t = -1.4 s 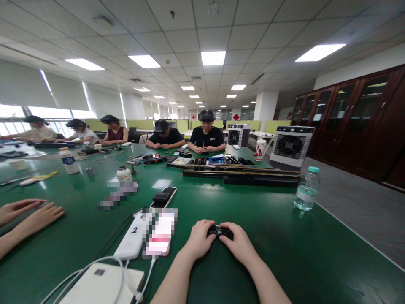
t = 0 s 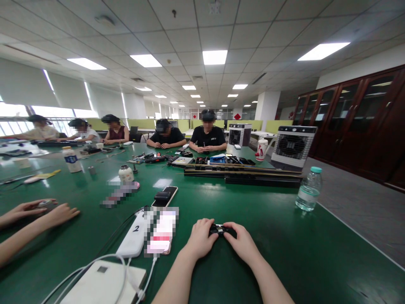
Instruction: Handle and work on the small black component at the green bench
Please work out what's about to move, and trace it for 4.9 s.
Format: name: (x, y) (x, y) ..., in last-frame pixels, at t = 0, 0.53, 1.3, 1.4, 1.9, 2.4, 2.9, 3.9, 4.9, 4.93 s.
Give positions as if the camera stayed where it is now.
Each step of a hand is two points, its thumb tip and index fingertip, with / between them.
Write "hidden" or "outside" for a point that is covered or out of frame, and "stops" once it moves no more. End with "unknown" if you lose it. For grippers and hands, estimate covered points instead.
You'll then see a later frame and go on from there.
small black and silver part: (220, 228) (220, 228) (220, 228) (220, 228) (220, 228) (220, 228) (218, 227) (227, 221) (241, 213) (241, 213)
right hand: (226, 233)/(223, 227) (226, 232)/(222, 227) (226, 232)/(223, 226) (226, 232)/(222, 226) (226, 232)/(222, 226) (226, 232)/(222, 226) (222, 233)/(219, 229) (229, 224)/(226, 220) (243, 216)/(242, 210) (242, 216)/(241, 210)

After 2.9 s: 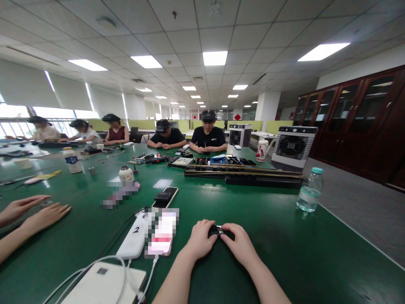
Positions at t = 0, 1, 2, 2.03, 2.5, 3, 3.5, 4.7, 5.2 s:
small black and silver part: (219, 228) (227, 222) (242, 215) (242, 215) (222, 227) stops
right hand: (223, 235)/(220, 230) (229, 226)/(227, 221) (244, 217)/(243, 211) (243, 218)/(242, 211) (226, 231)/(222, 225) (222, 236)/(220, 230) (224, 235)/(219, 230) (225, 236)/(222, 226) (226, 235)/(223, 225)

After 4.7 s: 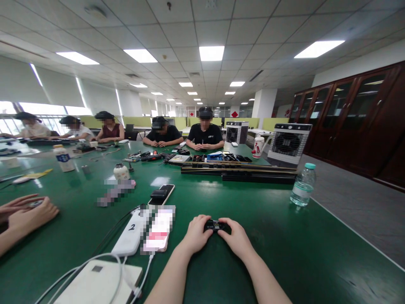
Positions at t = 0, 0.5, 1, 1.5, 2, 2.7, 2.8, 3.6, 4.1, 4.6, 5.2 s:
small black and silver part: (216, 224) (216, 224) (216, 224) (216, 223) (215, 223) (215, 224) (215, 224) (228, 213) (234, 211) (231, 212) (219, 221)
right hand: (221, 231)/(218, 221) (221, 230)/(219, 220) (221, 228)/(218, 222) (221, 228)/(218, 222) (219, 227)/(217, 222) (218, 228)/(216, 225) (218, 228)/(216, 225) (229, 217)/(229, 212) (236, 214)/(236, 207) (233, 216)/(231, 210) (222, 224)/(219, 218)

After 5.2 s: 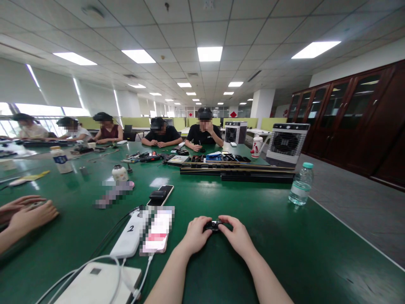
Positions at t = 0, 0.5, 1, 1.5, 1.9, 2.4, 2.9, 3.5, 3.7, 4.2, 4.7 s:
right hand: (221, 225)/(219, 218) (218, 227)/(215, 222) (218, 233)/(215, 223) (221, 230)/(218, 220) (221, 231)/(218, 220) (221, 230)/(218, 221) (221, 230)/(218, 222) (218, 230)/(215, 224) (218, 230)/(215, 224) (218, 229)/(216, 224) (225, 220)/(224, 215)

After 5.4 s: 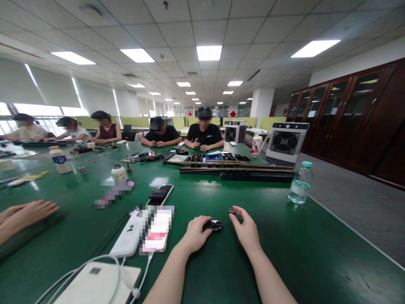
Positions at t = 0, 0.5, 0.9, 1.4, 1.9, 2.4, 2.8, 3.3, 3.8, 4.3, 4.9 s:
small black and silver part: (231, 211) (230, 211) (225, 217) (217, 221) stops
right hand: (231, 213)/(232, 208) (231, 214)/(231, 208) (226, 220)/(224, 212) (220, 224)/(217, 218) (217, 231)/(214, 225) (220, 230)/(217, 220) (220, 229)/(216, 220) (220, 229)/(217, 221) (221, 228)/(216, 221) (217, 230)/(215, 222) (218, 228)/(215, 224)

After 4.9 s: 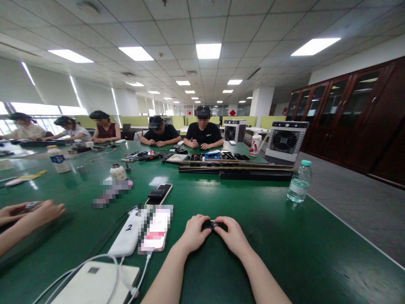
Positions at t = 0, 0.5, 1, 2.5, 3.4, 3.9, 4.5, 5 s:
small black and silver part: (214, 222) (223, 214) (229, 209) (215, 223) stops
right hand: (216, 227)/(214, 223) (224, 217)/(222, 212) (231, 211)/(230, 206) (216, 229)/(213, 225) (216, 232)/(213, 226) (220, 230)/(216, 222) stops

